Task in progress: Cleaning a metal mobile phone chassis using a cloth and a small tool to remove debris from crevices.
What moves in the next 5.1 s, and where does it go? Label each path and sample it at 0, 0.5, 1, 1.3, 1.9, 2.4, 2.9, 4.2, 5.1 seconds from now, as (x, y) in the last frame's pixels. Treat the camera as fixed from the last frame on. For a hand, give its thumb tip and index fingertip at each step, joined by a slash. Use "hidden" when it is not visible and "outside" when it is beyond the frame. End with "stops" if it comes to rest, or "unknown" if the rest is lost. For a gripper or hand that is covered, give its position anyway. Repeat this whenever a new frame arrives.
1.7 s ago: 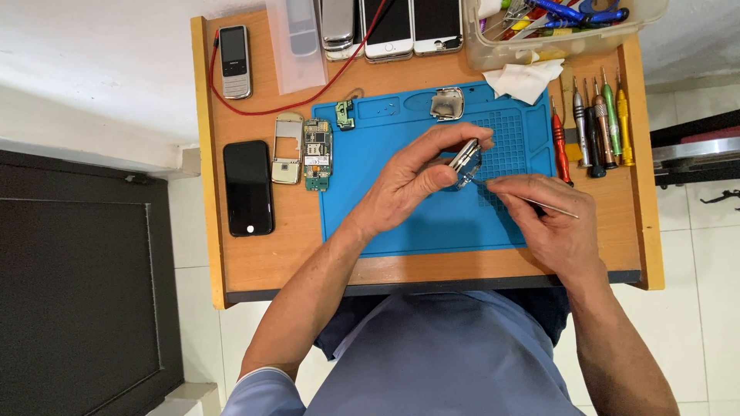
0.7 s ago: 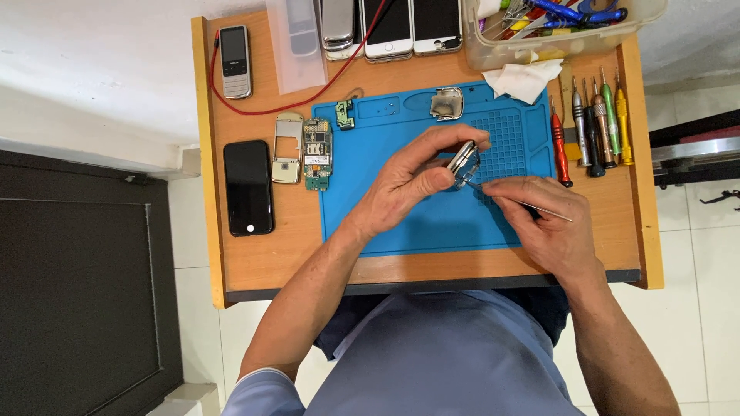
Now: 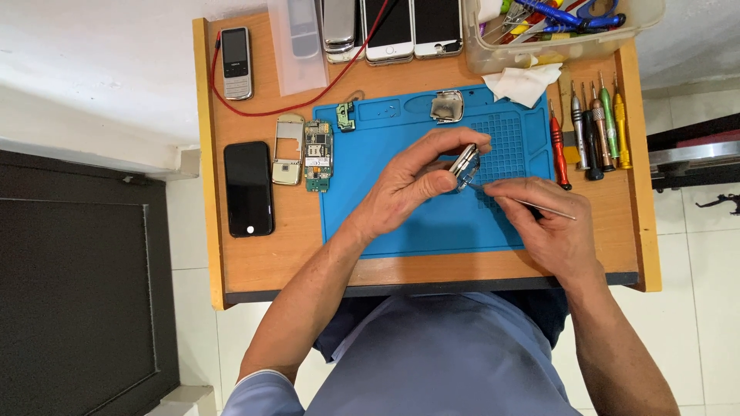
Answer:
metal phone chassis: (464, 168) (464, 167) (456, 168) (430, 178) (432, 181) (433, 181) (433, 182) (455, 177) (473, 135)
metal tweezers: (523, 202) (529, 195) (531, 220) (522, 232) (543, 225) (547, 225) (613, 135) (576, 190) (535, 180)
small white cloth: (520, 89) (520, 89) (520, 89) (520, 89) (520, 89) (520, 89) (520, 89) (512, 158) (507, 158)
left hand: (458, 175)/(482, 134) (458, 175)/(481, 134) (446, 179)/(458, 128) (400, 196)/(400, 150) (399, 203)/(397, 167) (402, 207)/(396, 174) (405, 208)/(398, 172) (457, 211)/(447, 159) (460, 133)/(476, 71)
right hand: (496, 197)/(488, 192) (502, 188)/(493, 183) (516, 211)/(503, 200) (528, 227)/(503, 215) (526, 215)/(522, 202) (531, 211)/(518, 201) (589, 124)/(584, 113) (551, 178)/(548, 168) (512, 172)/(510, 162)

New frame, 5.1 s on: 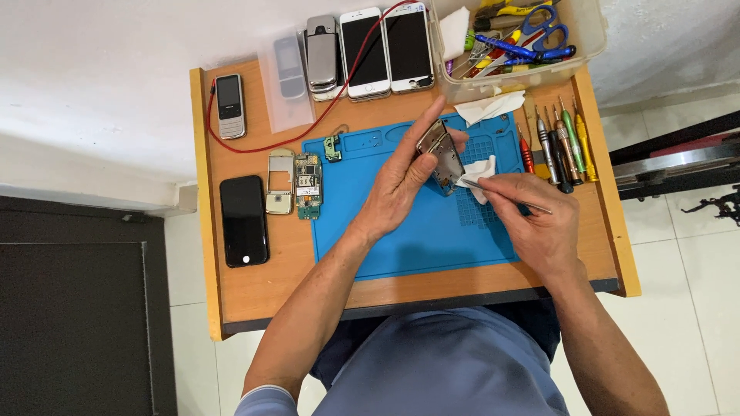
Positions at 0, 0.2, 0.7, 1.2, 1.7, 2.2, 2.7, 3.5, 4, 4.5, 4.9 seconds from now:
metal tweezers: (505, 195) (507, 193) (504, 198) (505, 195) (508, 194) (503, 204) (500, 209) (506, 196) (504, 202) (508, 194) (503, 203)
left hand: (430, 157)/(439, 104) (431, 159)/(440, 105) (445, 167)/(458, 120) (443, 170)/(454, 124) (445, 171)/(455, 124) (455, 178)/(460, 130) (456, 179)/(462, 132) (454, 180)/(459, 133) (455, 182)/(458, 133) (453, 182)/(457, 133) (459, 188)/(462, 138)
right hand: (484, 189)/(481, 180) (487, 187)/(484, 179) (482, 192)/(475, 186) (485, 190)/(479, 184) (488, 186)/(482, 180) (481, 197)/(475, 192) (474, 205)/(466, 200) (488, 189)/(480, 184) (481, 195)/(476, 192) (486, 189)/(480, 184) (479, 199)/(472, 195)

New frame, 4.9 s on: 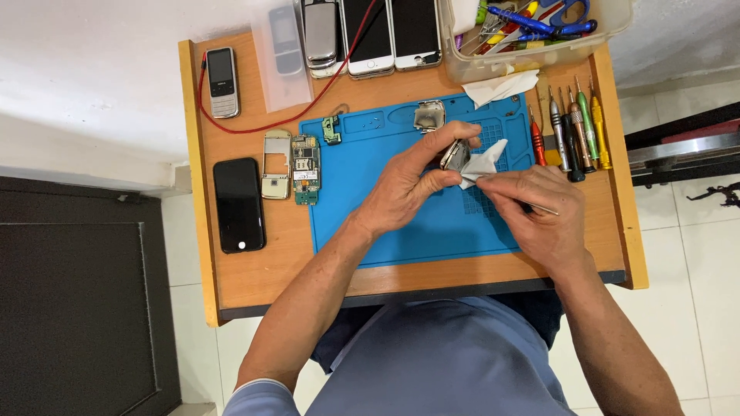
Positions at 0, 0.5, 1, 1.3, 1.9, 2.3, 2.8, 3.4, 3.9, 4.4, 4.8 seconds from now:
metal phone chassis: (456, 158) (444, 169) (444, 172) (444, 171) (444, 173) (442, 174) stops
left hand: (465, 177)/(470, 124) (453, 196)/(456, 131) (451, 199)/(457, 144) (451, 198)/(457, 143) (451, 198)/(459, 145) (448, 198)/(456, 146) (441, 201)/(446, 152) stops

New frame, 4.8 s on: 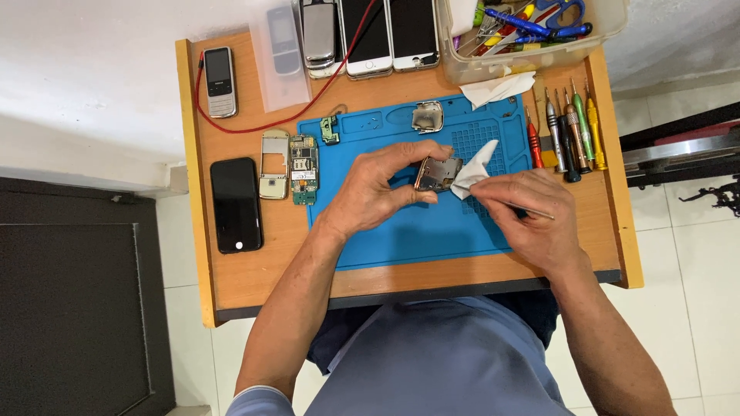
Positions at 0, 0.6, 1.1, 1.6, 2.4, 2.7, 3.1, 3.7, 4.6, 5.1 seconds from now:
metal phone chassis: (437, 174) (437, 176) (436, 175) (436, 175) (432, 167) (409, 177) (413, 183) (412, 183) (414, 186) (417, 186)
metal tweezers: (503, 201) (506, 201) (503, 202) (504, 201) (504, 198) (507, 203) (512, 195) (501, 204) (482, 192) (466, 216)
small white cloth: (474, 169) (470, 174) (468, 175) (468, 175) (469, 179) (468, 180) (466, 182) (466, 181) (450, 173) (436, 179)
left hand: (442, 198)/(448, 152) (442, 198)/(447, 152) (441, 197)/(446, 152) (441, 199)/(445, 154) (439, 190)/(436, 124) (421, 159)/(429, 132) (425, 158)/(439, 146) stops
right hand: (478, 194)/(472, 194) (476, 196)/(471, 193) (476, 197)/(471, 193) (475, 198)/(470, 194) (479, 194)/(476, 192) (478, 196)/(474, 195) (480, 191)/(479, 187) (476, 198)/(473, 197) (462, 183)/(449, 179) (443, 207)/(432, 207)

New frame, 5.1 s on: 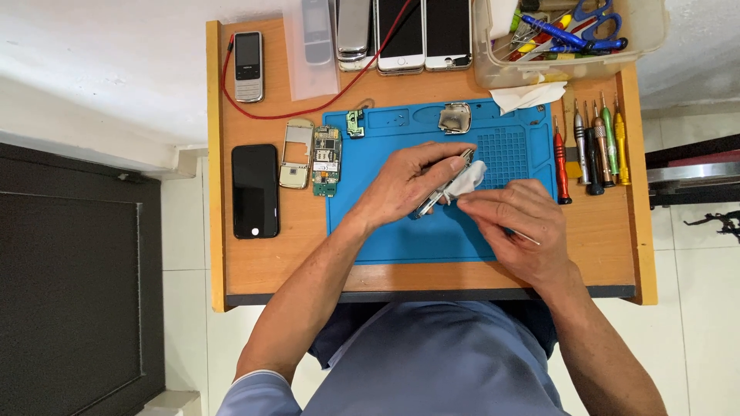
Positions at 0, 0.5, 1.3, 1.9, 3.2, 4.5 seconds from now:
metal tweezers: (493, 220) (493, 221) (488, 222) (483, 228) (481, 233) (529, 222)
small white cloth: (465, 180) (464, 184) (460, 190) (455, 195) (450, 205) (463, 216)
right hand: (469, 209)/(459, 207) (469, 210)/(458, 208) (463, 213)/(454, 211) (458, 220)/(451, 217) (455, 227)/(447, 224) (496, 218)/(492, 211)

